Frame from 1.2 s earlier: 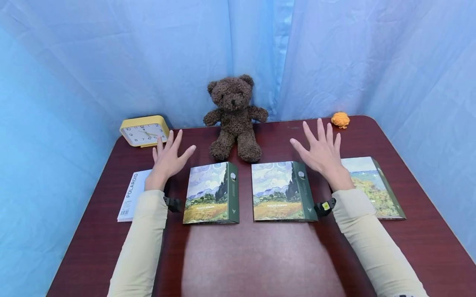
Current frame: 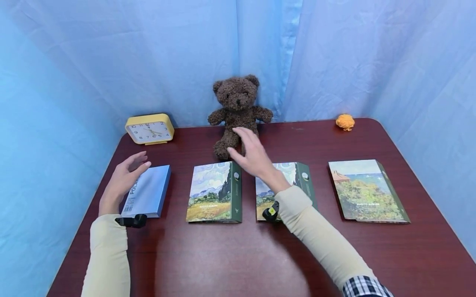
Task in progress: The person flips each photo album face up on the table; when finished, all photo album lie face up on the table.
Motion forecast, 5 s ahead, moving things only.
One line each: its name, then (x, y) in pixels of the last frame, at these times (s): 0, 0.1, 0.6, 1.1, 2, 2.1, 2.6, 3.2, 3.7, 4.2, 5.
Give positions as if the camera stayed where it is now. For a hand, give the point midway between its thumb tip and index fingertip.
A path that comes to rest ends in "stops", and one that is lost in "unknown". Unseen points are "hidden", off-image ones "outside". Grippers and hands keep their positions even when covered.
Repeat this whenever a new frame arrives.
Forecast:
blue and white Polaroid photo album: (146, 191) (146, 191) (146, 191) (146, 191) (145, 192) (146, 192) (146, 191) (152, 186) (157, 181) (147, 181) (137, 185)
left hand: (153, 156) (150, 159) (138, 174) (135, 181) (140, 184) (140, 184) (141, 185) (150, 181) (158, 175) (144, 171) (127, 175)
right hand: (235, 139) (225, 143) (188, 166) (169, 183) (165, 190) (165, 190) (164, 188) (161, 179) (171, 172) (161, 173) (150, 188)

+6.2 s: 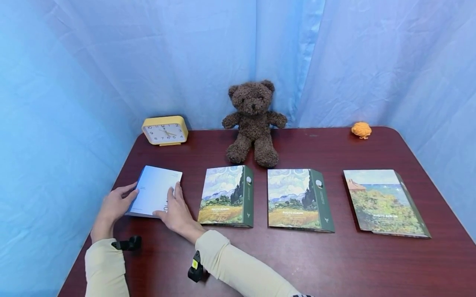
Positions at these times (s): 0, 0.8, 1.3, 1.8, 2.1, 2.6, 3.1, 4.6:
green photo album with wheat field and cypress cover: (226, 196) (226, 196) (226, 196) (226, 196) (226, 196) (226, 196) (226, 196) (234, 190)
left hand: (143, 184) (143, 187) (142, 177) (175, 174) (193, 179) (208, 184) (213, 185) (233, 181)
right hand: (168, 198) (166, 197) (177, 183) (202, 172) (218, 173) (241, 179) (248, 180) (256, 171)

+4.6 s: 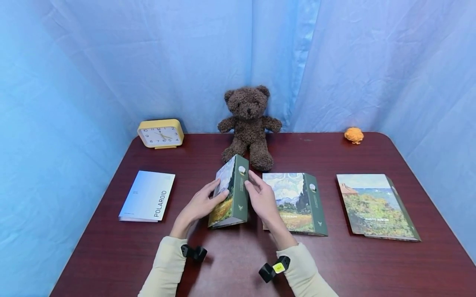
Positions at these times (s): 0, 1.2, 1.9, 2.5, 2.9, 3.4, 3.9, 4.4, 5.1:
green photo album with wheat field and cypress cover: (229, 193) (223, 190) (209, 191) (203, 195) (205, 196) (209, 197) (209, 199) stops
left hand: (228, 184) (219, 173) (209, 173) (201, 178) (198, 182) (198, 184) (197, 187) (193, 188) (200, 177)
right hand: (251, 174) (236, 170) (224, 174) (219, 187) (220, 188) (221, 189) (220, 193) (217, 195) (235, 185)

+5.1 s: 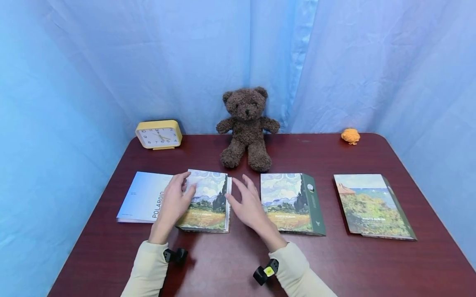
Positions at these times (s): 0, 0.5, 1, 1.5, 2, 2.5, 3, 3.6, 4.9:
green photo album with wheat field and cypress cover: (291, 204) (291, 204) (291, 204) (291, 204) (292, 203) (295, 201) (302, 199) (307, 195) (285, 192)
left hand: (198, 178) (227, 183) (254, 192) (268, 195) (274, 197) (286, 199) (300, 197) (304, 192) (280, 180)
right hand: (234, 186) (262, 182) (293, 188) (306, 192) (312, 191) (316, 189) (319, 185) (323, 182) (295, 181)

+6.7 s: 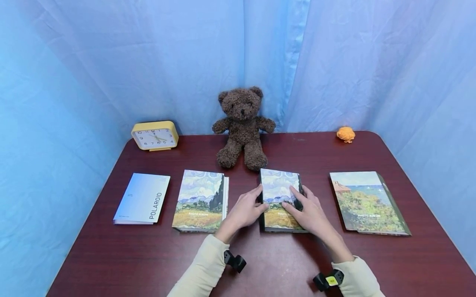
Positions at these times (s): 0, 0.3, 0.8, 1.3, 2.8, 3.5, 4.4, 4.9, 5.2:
left hand: (269, 192) (262, 193) (258, 190) (275, 183) (344, 206) (348, 207) (356, 202) (360, 200) (361, 199)
right hand: (290, 194) (287, 196) (291, 195) (320, 189) (387, 196) (393, 197) (396, 193) (397, 190) (399, 188)

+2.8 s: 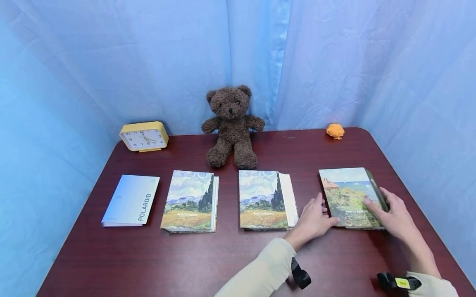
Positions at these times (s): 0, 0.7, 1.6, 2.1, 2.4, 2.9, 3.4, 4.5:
olive photo album with seaside cottage cover: (355, 198) (355, 198) (353, 193) (356, 192) (357, 190) (353, 187) (347, 186) (325, 190)
left hand: (332, 203) (336, 204) (343, 198) (347, 197) (348, 195) (346, 186) (342, 176) (329, 179)
right hand: (374, 192) (380, 193) (382, 189) (382, 186) (384, 184) (375, 180) (363, 179) (339, 187)

